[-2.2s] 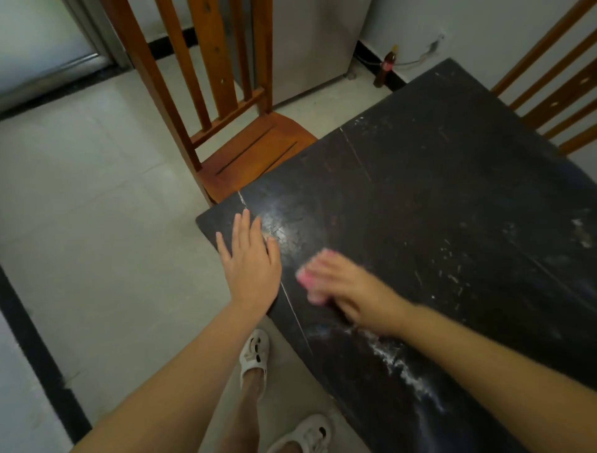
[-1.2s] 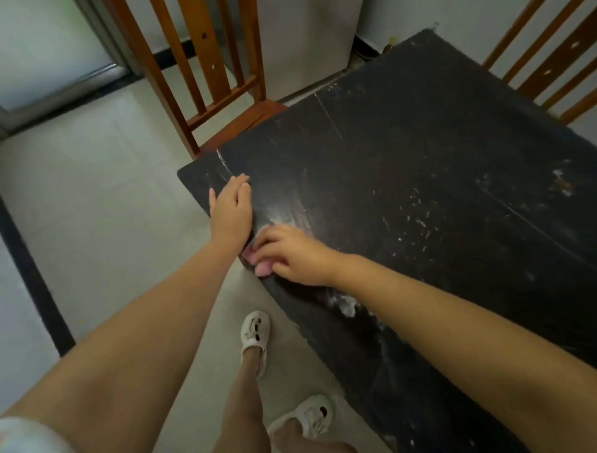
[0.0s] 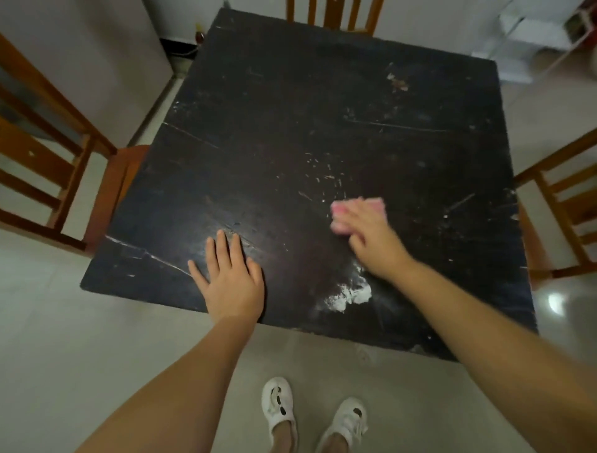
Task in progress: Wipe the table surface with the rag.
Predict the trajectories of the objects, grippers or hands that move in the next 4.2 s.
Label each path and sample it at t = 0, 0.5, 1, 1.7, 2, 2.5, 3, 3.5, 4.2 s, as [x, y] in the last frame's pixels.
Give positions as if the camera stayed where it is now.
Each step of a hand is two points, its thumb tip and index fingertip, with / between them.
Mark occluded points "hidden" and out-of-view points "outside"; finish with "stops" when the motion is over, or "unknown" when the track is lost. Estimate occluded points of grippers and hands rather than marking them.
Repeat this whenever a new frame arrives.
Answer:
pink rag: [354, 213] [404, 248] [438, 296] [327, 246] [278, 343] [321, 317] [317, 273] [305, 232] [340, 335]
left hand: [245, 256]/[230, 233] [246, 257]/[231, 232] [246, 258]/[230, 234] [244, 254]/[231, 232] [245, 253]/[233, 232] [256, 261]/[242, 236] stops
right hand: [358, 238]/[337, 220] [412, 268]/[396, 248] [435, 309]/[433, 287] [342, 258]/[324, 251] [291, 346]/[270, 339] [342, 341]/[313, 331] [342, 290]/[316, 293] [333, 245]/[305, 229] [355, 357]/[329, 350]

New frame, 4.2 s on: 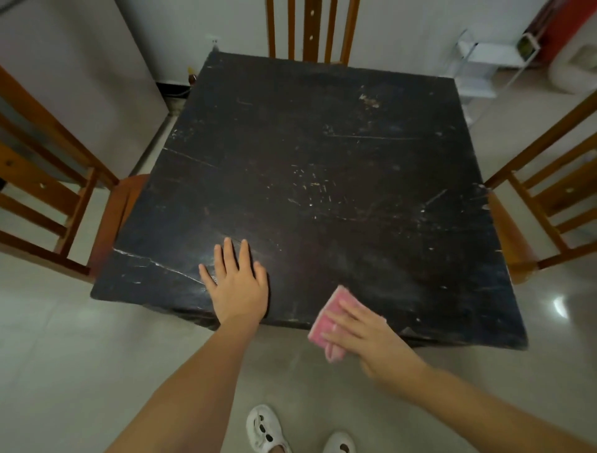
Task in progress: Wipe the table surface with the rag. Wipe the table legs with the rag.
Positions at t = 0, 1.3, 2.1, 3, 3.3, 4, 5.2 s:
pink rag: [334, 322] [523, 367] [436, 370] [414, 347] [395, 350] [405, 357] [378, 350]
left hand: [254, 261]/[242, 239] [390, 314]/[379, 291] [411, 353]/[413, 333] [423, 350]/[428, 323] [423, 348]/[428, 319] [426, 343]/[427, 318] [427, 343]/[428, 315]
right hand: [349, 341]/[326, 338] [525, 376]/[506, 362] [447, 370]/[444, 358] [418, 347]/[417, 333] [399, 345]/[401, 338] [409, 358]/[401, 350] [370, 361]/[369, 348]

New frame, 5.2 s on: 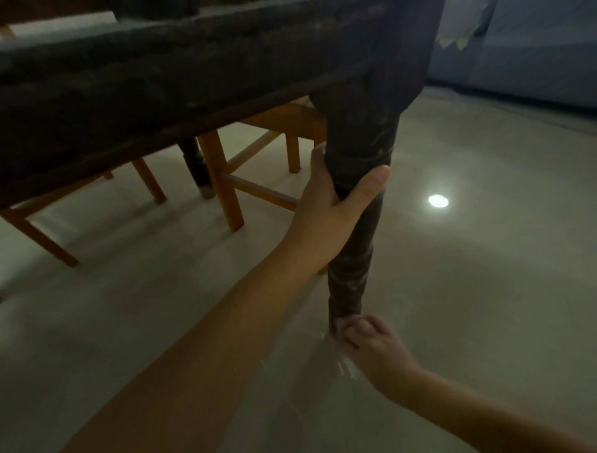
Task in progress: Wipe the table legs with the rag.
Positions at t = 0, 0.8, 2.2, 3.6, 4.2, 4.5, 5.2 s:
pink rag: [349, 326] [357, 308] [372, 286] hidden hidden hidden hidden
right hand: [357, 357]/[335, 338] [362, 300]/[356, 287] [371, 283]/[371, 266] unknown

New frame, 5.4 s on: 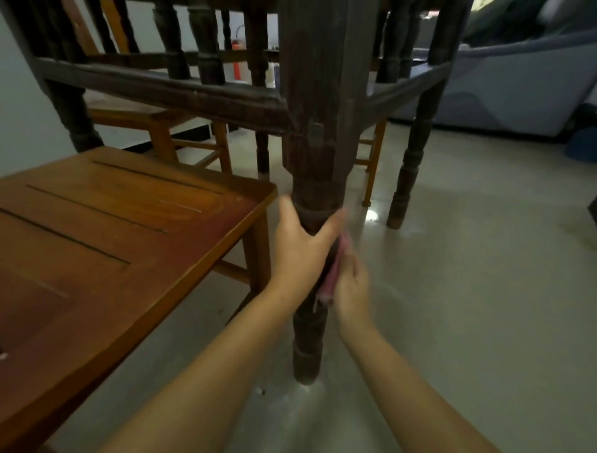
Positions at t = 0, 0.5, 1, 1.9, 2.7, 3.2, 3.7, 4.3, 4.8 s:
pink rag: [333, 273] [333, 289] [319, 354] [331, 285] [293, 354] [316, 352] [342, 350] [325, 349] [335, 299]
right hand: [337, 244]/[336, 226] [339, 274]/[327, 261] [327, 324]/[314, 321] [344, 274]/[336, 258] [324, 380]/[322, 366] unknown

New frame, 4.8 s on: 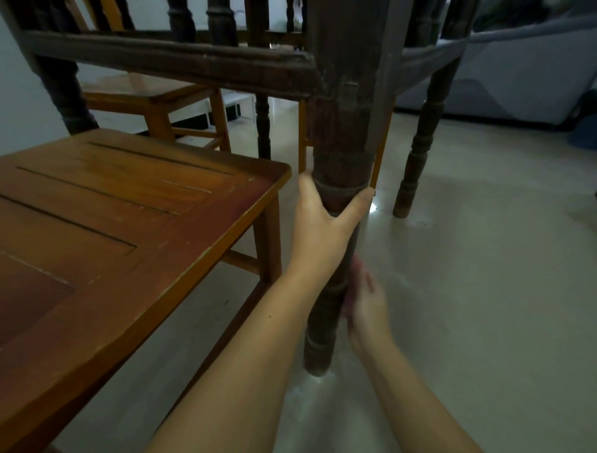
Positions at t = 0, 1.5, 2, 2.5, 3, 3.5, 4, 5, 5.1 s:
pink rag: [353, 288] [342, 300] [346, 337] hidden hidden hidden hidden outside outside
right hand: [357, 262]/[344, 250] [327, 310]/[329, 289] [334, 343]/[330, 337] unknown

